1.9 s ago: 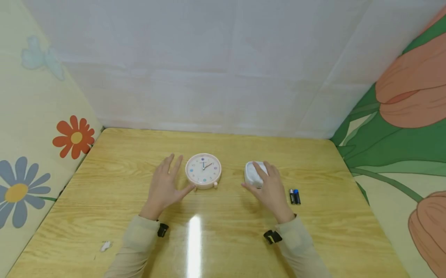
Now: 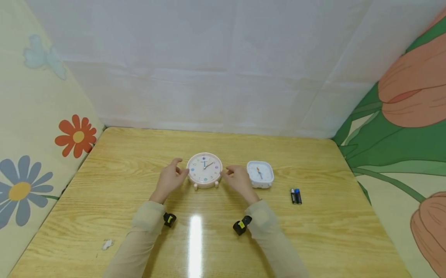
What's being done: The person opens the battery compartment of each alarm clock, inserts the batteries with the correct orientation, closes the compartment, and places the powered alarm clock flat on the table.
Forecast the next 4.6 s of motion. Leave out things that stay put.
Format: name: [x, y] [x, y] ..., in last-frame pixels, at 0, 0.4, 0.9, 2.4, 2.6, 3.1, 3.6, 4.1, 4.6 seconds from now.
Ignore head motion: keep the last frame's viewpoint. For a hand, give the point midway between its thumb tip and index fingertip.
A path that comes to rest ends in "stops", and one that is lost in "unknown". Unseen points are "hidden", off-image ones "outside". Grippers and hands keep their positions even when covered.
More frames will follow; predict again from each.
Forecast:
left hand: [186, 165] [188, 166] [190, 167] [195, 171] stops
right hand: [225, 170] [222, 168] [219, 169] [223, 165] [223, 164] [224, 163] [222, 163] [220, 161] [222, 158]

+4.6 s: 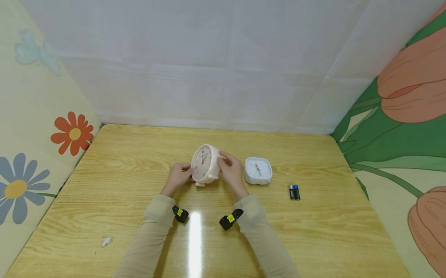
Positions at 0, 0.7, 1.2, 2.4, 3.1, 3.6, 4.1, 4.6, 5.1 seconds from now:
right hand: [220, 155] [213, 154] [209, 155] [206, 160] [206, 161] [206, 161] [207, 162] [210, 161] [207, 167]

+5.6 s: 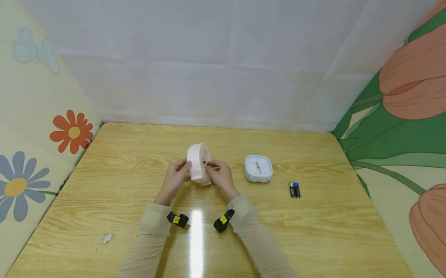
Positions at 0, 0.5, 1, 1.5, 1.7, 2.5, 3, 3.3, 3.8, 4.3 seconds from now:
right hand: [207, 165] [206, 166] [208, 167] [210, 167] [210, 167] [212, 168] [218, 166] stops

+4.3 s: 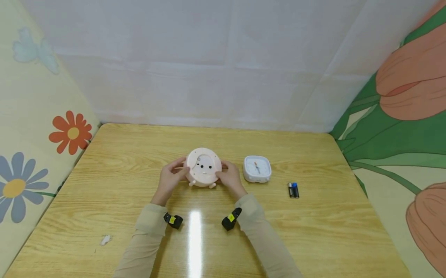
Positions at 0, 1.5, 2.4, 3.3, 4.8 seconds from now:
right hand: [219, 168] [217, 167] [216, 167] [213, 167] [200, 175]

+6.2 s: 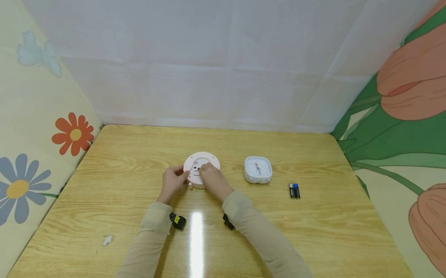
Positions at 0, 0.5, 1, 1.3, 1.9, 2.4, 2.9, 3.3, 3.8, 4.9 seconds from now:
small pink battery cover: [199, 174] [200, 175] [199, 176] [198, 176] [198, 176] [198, 176] [197, 175] [200, 178] [203, 181] [214, 196]
right hand: [204, 174] [204, 177] [199, 178] [199, 175] [198, 176] [199, 175] [200, 173] [204, 177] [209, 181] [219, 197]

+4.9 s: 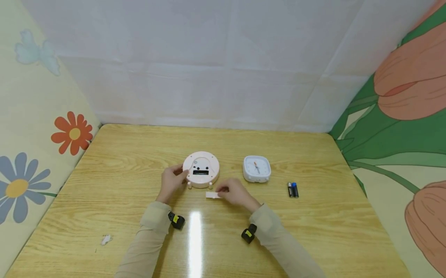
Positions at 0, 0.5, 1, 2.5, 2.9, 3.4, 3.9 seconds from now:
right hand: [218, 196] [220, 202] [220, 203] [236, 195] [242, 193] [249, 191] [262, 184]

